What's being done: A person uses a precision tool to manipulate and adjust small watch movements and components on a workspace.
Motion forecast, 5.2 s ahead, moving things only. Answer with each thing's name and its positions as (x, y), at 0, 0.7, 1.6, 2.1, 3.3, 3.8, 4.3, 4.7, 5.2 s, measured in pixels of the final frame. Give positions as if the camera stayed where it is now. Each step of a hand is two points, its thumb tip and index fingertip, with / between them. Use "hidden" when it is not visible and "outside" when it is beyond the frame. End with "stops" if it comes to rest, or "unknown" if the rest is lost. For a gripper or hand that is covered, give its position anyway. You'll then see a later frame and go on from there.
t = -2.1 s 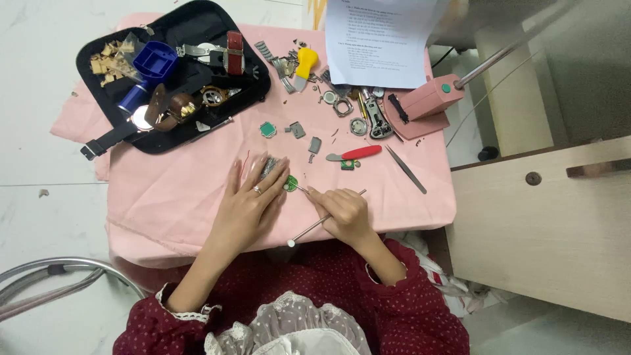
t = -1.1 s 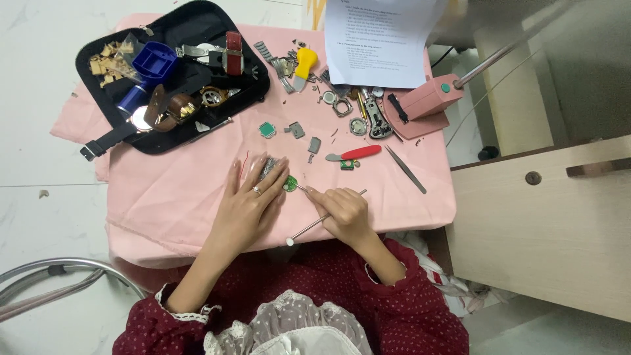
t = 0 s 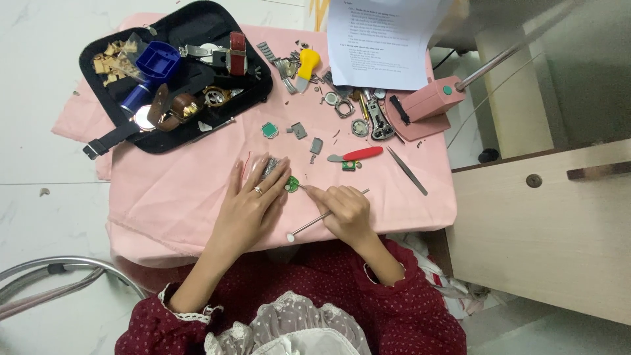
small watchmaker's hammer: (320, 218) (331, 199) (332, 198) (332, 198) (309, 196) (297, 198) (327, 179) (324, 167) (320, 171)
thin metal precision tool: (306, 188) (312, 174) (310, 178) (310, 179) (304, 175) (296, 170) stops
left hand: (283, 197)/(292, 170) (304, 223)/(297, 194) (308, 222)/(300, 189) (308, 222)/(300, 189) (283, 197)/(288, 172) (286, 182)/(293, 179) (294, 181)/(297, 176) stops
right hand: (315, 194)/(308, 190) (313, 167)/(312, 171) (312, 169)/(311, 175) (312, 168)/(311, 175) (298, 169)/(301, 174) (288, 170)/(292, 172) (317, 187)/(324, 171) (330, 169)/(330, 171) (326, 171)/(327, 175)

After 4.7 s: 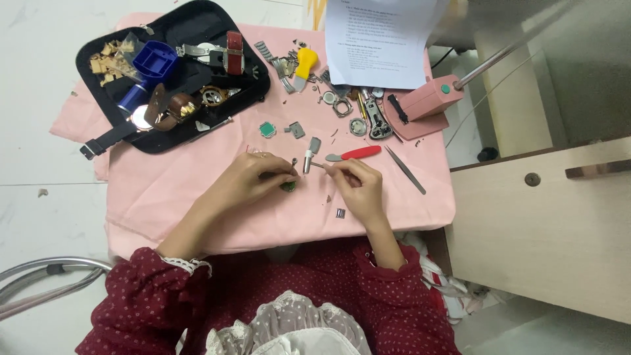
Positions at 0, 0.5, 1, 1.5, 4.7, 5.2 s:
small watchmaker's hammer: (323, 167) (319, 171) (319, 171) (319, 171) (425, 105) (428, 105)
thin metal precision tool: (294, 166) (292, 167) (292, 167) (293, 167) (314, 202) (314, 202)
desk lamp with long beige head: hidden hidden hidden hidden (331, 6) (341, 58)
left hand: (294, 179)/(298, 174) (292, 178)/(297, 173) (292, 179)/(297, 174) (291, 179)/(297, 174) (302, 18)/outside (292, 104)/(286, 88)
right hand: (330, 168)/(329, 171) (326, 171)/(326, 174) (323, 172)/(327, 177) (323, 172)/(326, 176) (434, 111)/(445, 80) (435, 108)/(449, 80)

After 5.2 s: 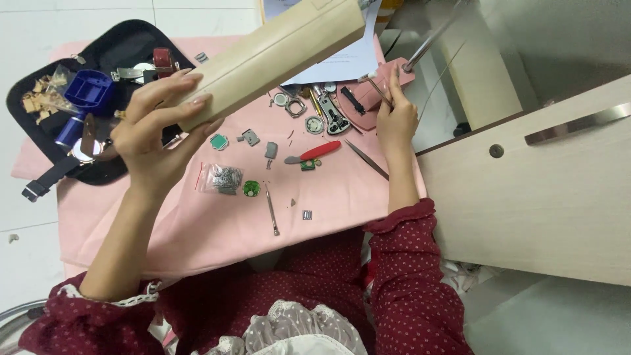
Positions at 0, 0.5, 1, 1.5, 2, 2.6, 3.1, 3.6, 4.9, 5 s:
small watchmaker's hammer: (381, 93) (382, 92) (382, 90) (376, 94) (298, 188) (267, 222) (278, 130) (272, 130) (259, 139) (260, 139)
thin metal precision tool: (272, 211) (272, 211) (272, 211) (272, 211) (272, 211) (252, 214) (259, 114) (273, 125) (266, 144) (267, 143)
round green watch movement: (250, 188) (250, 188) (250, 188) (250, 188) (250, 188) (255, 163) (253, 162) (251, 163) (254, 159) (254, 158)
desk lamp with long beige head: (271, 61) (261, 44) stops
left hand: (216, 117)/(202, 103) (203, 89)/(193, 75) (201, 81)/(188, 61) (198, 86)/(175, 61) (243, 203)/(243, 175) (247, 172)/(249, 157) (247, 177)/(252, 157) (247, 190)/(255, 171) (251, 189)/(258, 164) (251, 189)/(258, 164)
right hand: (389, 95)/(396, 65) (389, 93)/(394, 66) (391, 88)/(393, 72) (383, 92)/(395, 70) (291, 173)/(275, 174) (264, 206)/(257, 202) (261, 135)/(256, 119) (267, 134)/(267, 127) (262, 142)/(258, 141) (262, 143)/(257, 141)

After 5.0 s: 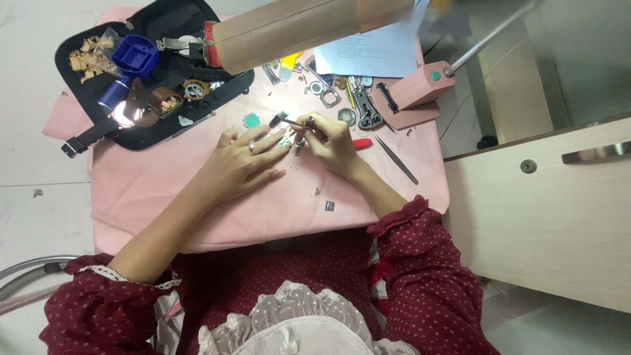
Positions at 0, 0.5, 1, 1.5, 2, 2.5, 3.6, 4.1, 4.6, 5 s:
small watchmaker's hammer: (294, 123) (292, 123) (286, 126) (283, 131) (304, 124) (326, 113) (318, 119) (324, 116) (328, 117) (315, 121)
left hand: (279, 172)/(289, 149) (280, 172)/(290, 148) (283, 144)/(282, 134) (285, 139)/(290, 133) (291, 138)/(294, 137) stops
right hand: (295, 127)/(291, 125) (294, 127)/(292, 127) (293, 130)/(292, 129) (291, 133)/(290, 129) (310, 117)/(313, 126) (330, 101)/(329, 124) (319, 108)/(322, 127) (321, 105)/(323, 130) (325, 103)/(328, 130) (318, 111)/(323, 128)

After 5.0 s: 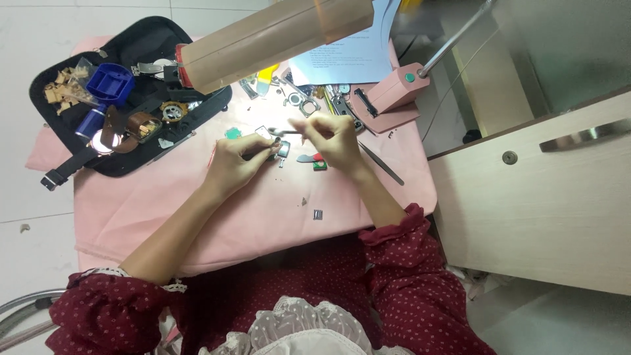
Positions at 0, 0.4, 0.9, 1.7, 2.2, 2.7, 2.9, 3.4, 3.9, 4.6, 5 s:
small watchmaker's hammer: (294, 132) (301, 133) (279, 144) (283, 124) (283, 121) stops
left hand: (273, 150)/(276, 146) (271, 150)/(275, 146) (269, 149)/(273, 146) (264, 164)/(261, 146) (266, 165)/(263, 145) (267, 162)/(260, 146) (267, 162)/(260, 148) (269, 161)/(260, 148) (269, 162)/(263, 147) (267, 165)/(269, 150) (262, 161)/(267, 148)
right hand: (296, 122)/(303, 138) (299, 120)/(304, 139) (275, 146)/(272, 135) (283, 128)/(278, 131) (280, 128)/(276, 128) (277, 128)/(272, 127) (279, 128)/(274, 127) stops

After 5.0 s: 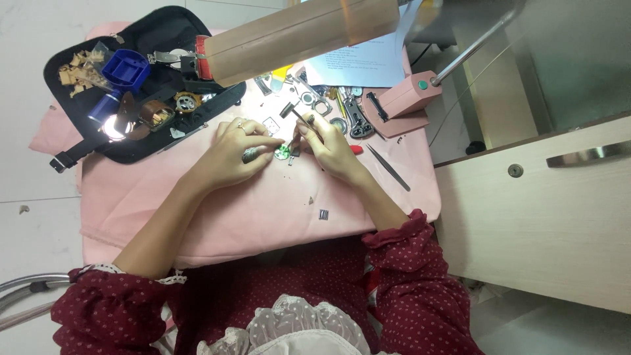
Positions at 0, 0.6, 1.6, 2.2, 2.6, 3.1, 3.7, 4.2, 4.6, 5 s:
small watchmaker's hammer: (300, 117) (300, 118) (297, 120) (291, 130) (294, 133) (296, 132) (296, 128) (297, 128) (297, 129) (295, 133)
right hand: (296, 125)/(289, 127) (295, 125)/(288, 128) (290, 133)/(286, 135) (292, 137)/(288, 136) (296, 142)/(289, 135) (296, 142)/(288, 136) (293, 139)/(288, 134) (293, 137)/(288, 134) (293, 139)/(289, 134) (293, 143)/(287, 139)

